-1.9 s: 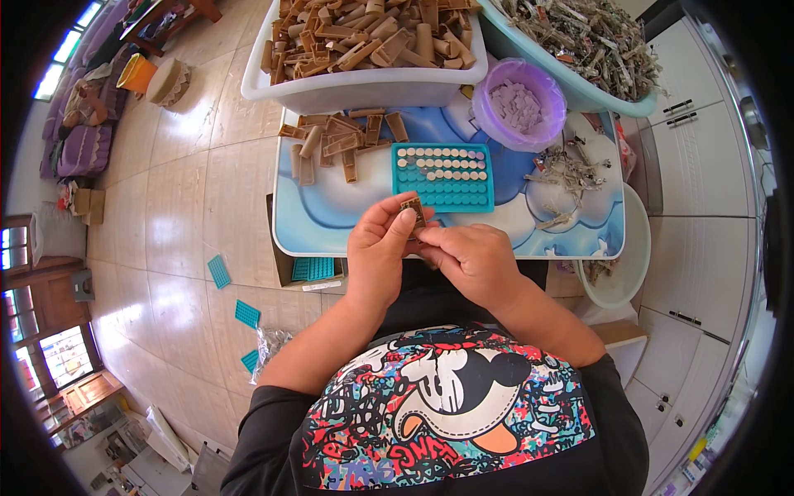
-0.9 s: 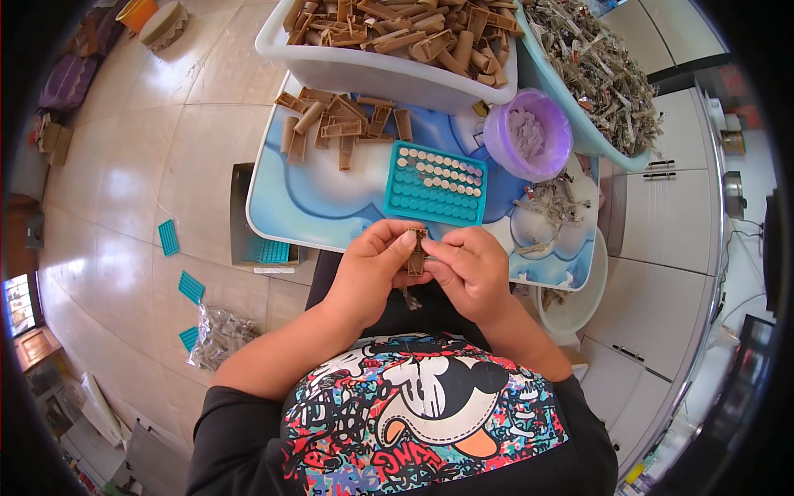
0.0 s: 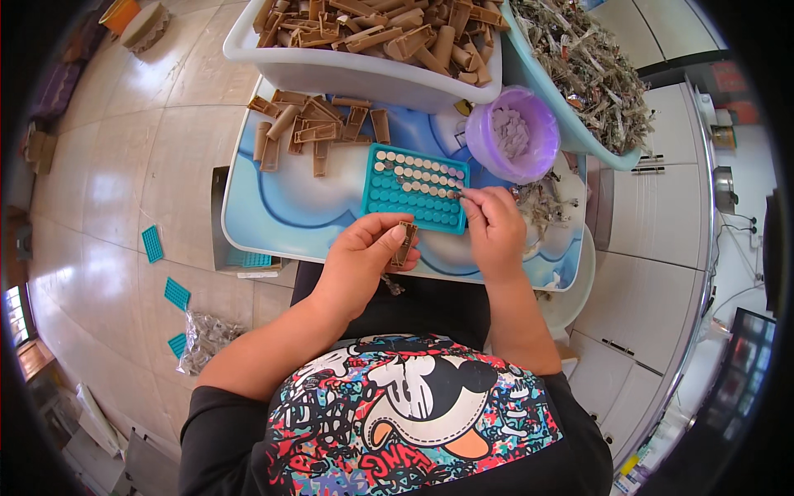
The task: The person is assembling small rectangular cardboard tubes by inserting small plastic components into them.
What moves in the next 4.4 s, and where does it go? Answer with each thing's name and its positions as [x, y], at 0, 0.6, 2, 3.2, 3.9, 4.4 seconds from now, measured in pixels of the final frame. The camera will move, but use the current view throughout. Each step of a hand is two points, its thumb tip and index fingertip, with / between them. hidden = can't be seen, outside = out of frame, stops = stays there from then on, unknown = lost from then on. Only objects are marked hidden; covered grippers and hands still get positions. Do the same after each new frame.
brown tube half-shell: [403, 244] [401, 240] [403, 242] [391, 246] [381, 232] [402, 260]
brown tube half-shell: [381, 125] [381, 125] [381, 125] [381, 125] [395, 207] [425, 251]
silver button battery: [459, 195] [412, 229] hidden hidden hidden hidden
left hand: [400, 227]/[410, 219] [397, 223]/[407, 217] [397, 223]/[408, 217] [389, 224]/[401, 227] [375, 209]/[390, 204] [405, 231]/[415, 228]
right hand: [465, 202]/[469, 196] [421, 236]/[427, 227] [448, 198]/[452, 191] [415, 159]/[421, 156] [413, 224]/[422, 218] [414, 281]/[432, 234]

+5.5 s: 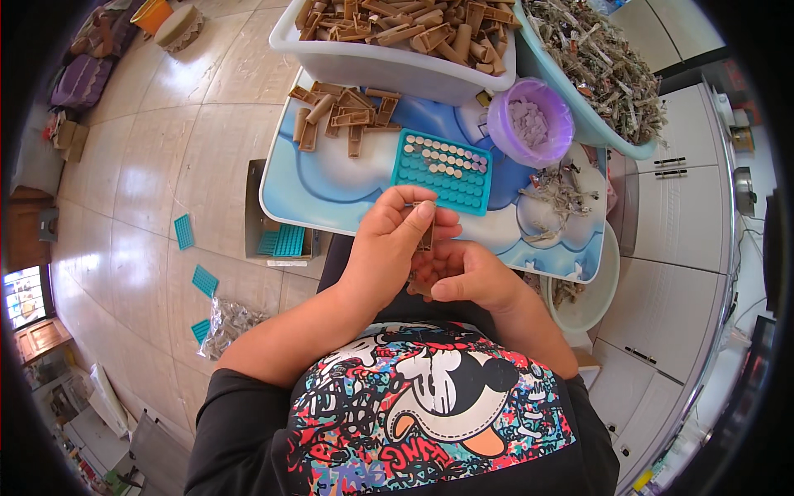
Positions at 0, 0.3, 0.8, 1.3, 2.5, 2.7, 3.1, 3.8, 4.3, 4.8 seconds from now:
brown tube half-shell: [426, 231] [416, 222] [421, 234] [430, 236] [450, 222] [442, 219] [436, 227] [439, 236] [443, 233] [447, 233]
brown tube half-shell: [424, 285] [464, 292] [433, 234] [434, 235] [452, 220] [445, 217] [439, 226] [440, 236] [445, 232] [449, 232]
thin wire light strip: [413, 268] [412, 266] [419, 280] [419, 278] [425, 270] [418, 270] [421, 275] [429, 282] stops
small clear plastic tab: hidden hidden hidden hidden hidden hidden [542, 119] [454, 225] [455, 225] hidden
left hand: [426, 202]/[433, 200] [410, 192]/[426, 187] [410, 194]/[447, 207] [423, 201]/[447, 196] [449, 228]/[456, 198] [440, 220]/[449, 196] [430, 209]/[445, 203] [434, 214]/[447, 210] [439, 220]/[449, 215] [444, 219]/[456, 216]
right hand: [433, 293]/[409, 264] [485, 301]/[449, 241] [422, 267]/[452, 196] [420, 261]/[450, 195] [523, 133]/[525, 120] [517, 122]/[515, 116] [539, 127]/[538, 113] [465, 232]/[470, 223] [463, 241]/[465, 230] [464, 239]/[470, 232]

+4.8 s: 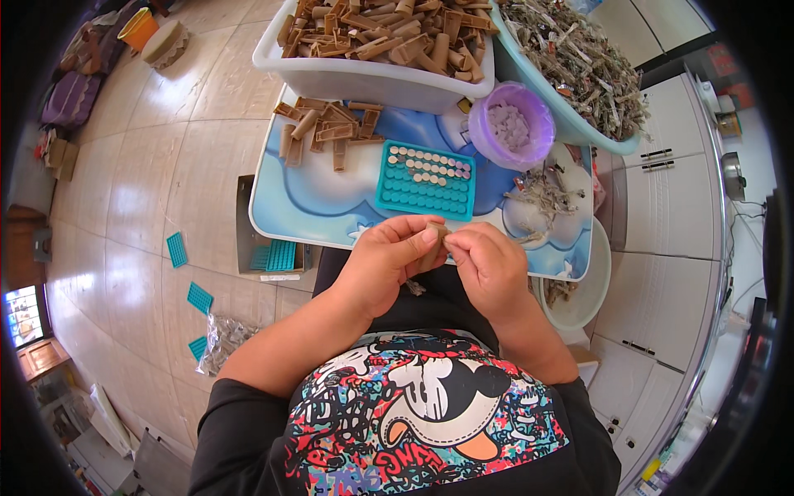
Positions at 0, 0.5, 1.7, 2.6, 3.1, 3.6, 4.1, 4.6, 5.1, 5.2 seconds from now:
thin wire light strip: [416, 288] [440, 282] hidden hidden hidden hidden hidden hidden hidden hidden
thin wire light strip: hidden hidden [526, 238] [507, 239] [471, 268] [479, 263] [508, 273] [516, 266] stops
left hand: [430, 227]/[443, 223] [417, 207]/[426, 209] [364, 156]/[368, 143] [468, 239]/[479, 250] [478, 248]/[485, 247] [482, 250]/[487, 245] [489, 274]/[499, 262] [514, 234]/[506, 225] [511, 242]/[502, 242] [512, 240]/[504, 241]
right hand: [451, 245]/[456, 238] [448, 242]/[459, 221] [543, 244]/[549, 233] [531, 244]/[537, 236] [484, 290]/[496, 273] [519, 241]/[528, 221] [534, 231]/[543, 215] [538, 218]/[545, 202] [533, 228]/[543, 210] [534, 227]/[545, 211]

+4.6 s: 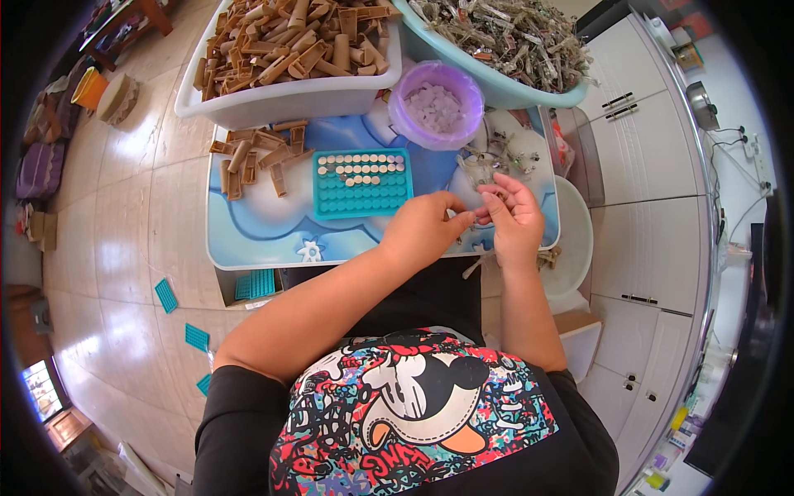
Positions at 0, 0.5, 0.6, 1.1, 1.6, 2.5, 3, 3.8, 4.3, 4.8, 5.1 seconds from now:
thin wire light strip: [476, 248] [473, 251] [472, 251] [478, 254] [474, 249] [476, 250] [436, 265] [374, 288] [380, 243] [363, 293] [365, 314]
left hand: [466, 216]/[457, 208] [465, 225]/[457, 226] [466, 222]/[459, 224] [465, 217]/[462, 225] [463, 210]/[464, 220] [475, 223]/[472, 229] [448, 232]/[458, 225] [375, 242]/[388, 254] [385, 249]/[383, 242] [334, 219]/[351, 210] [314, 201]/[356, 210]
right hand: [488, 194]/[494, 175] [485, 206]/[493, 184] [485, 204]/[494, 185] [489, 202]/[496, 182] [485, 209]/[494, 190] [495, 200]/[502, 188] [447, 237]/[478, 199] [396, 252]/[395, 239] [396, 241]/[396, 235] [406, 239]/[409, 231] [378, 245]/[377, 240]

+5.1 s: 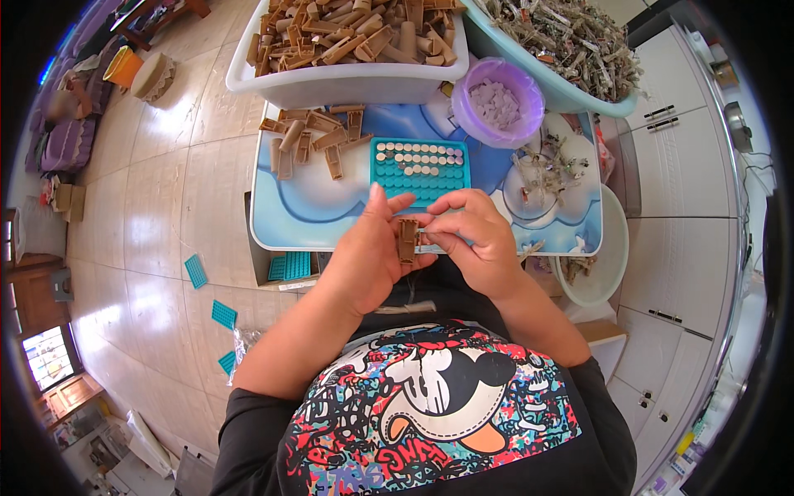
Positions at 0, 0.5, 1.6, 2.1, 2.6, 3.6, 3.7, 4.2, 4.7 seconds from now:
brown tube half-shell: [407, 241] [418, 245] [400, 223] [400, 222] [394, 221] [408, 219] stops
thin wire light strip: [416, 305] [412, 299] [411, 280] [412, 282] [408, 287] [414, 269] stops
silver button battery: hidden hidden hidden hidden [425, 171] [413, 203] [406, 208] hidden hidden
left hand: [372, 187]/[412, 199] [400, 211]/[430, 207] [384, 204]/[392, 190] [384, 206]/[392, 192] [387, 213]/[395, 199] [398, 208]/[407, 198] stops
right hand: [435, 237]/[435, 231] [434, 232]/[431, 225] [417, 255]/[414, 241] [419, 255]/[408, 241] [407, 270]/[404, 241] [427, 206]/[430, 197] [419, 213]/[422, 204] [438, 176]/[438, 167] [418, 216]/[417, 206]

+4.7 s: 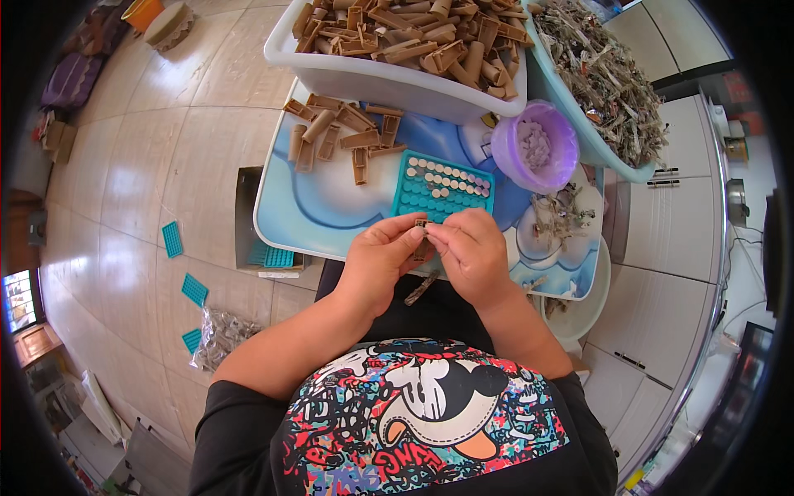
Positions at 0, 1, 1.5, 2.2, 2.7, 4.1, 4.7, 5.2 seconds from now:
brown tube half-shell: [421, 239] [419, 240] [390, 249] [377, 239] [411, 261] [433, 269] [451, 262] [446, 267]
thin wire light strip: [421, 289] [420, 288] [398, 295] [391, 292] [406, 304] hidden [436, 312] [418, 319]
brown tube half-shell: [360, 140] [360, 140] [360, 140] [364, 174] [423, 243] [439, 266] [454, 260] [449, 266]
left hand: [417, 228]/[423, 217] [417, 227]/[424, 217] [388, 228]/[401, 226] [366, 215]/[384, 211] [422, 240]/[427, 229] [444, 275]/[436, 222] [450, 267]/[457, 231] [444, 259]/[458, 246]
right hand: [434, 239]/[437, 231] [431, 233]/[438, 227] [424, 187]/[424, 171] [388, 172]/[384, 166] [417, 266]/[433, 238] [445, 277]/[452, 237] [467, 257]/[470, 233] [521, 145]/[519, 135]

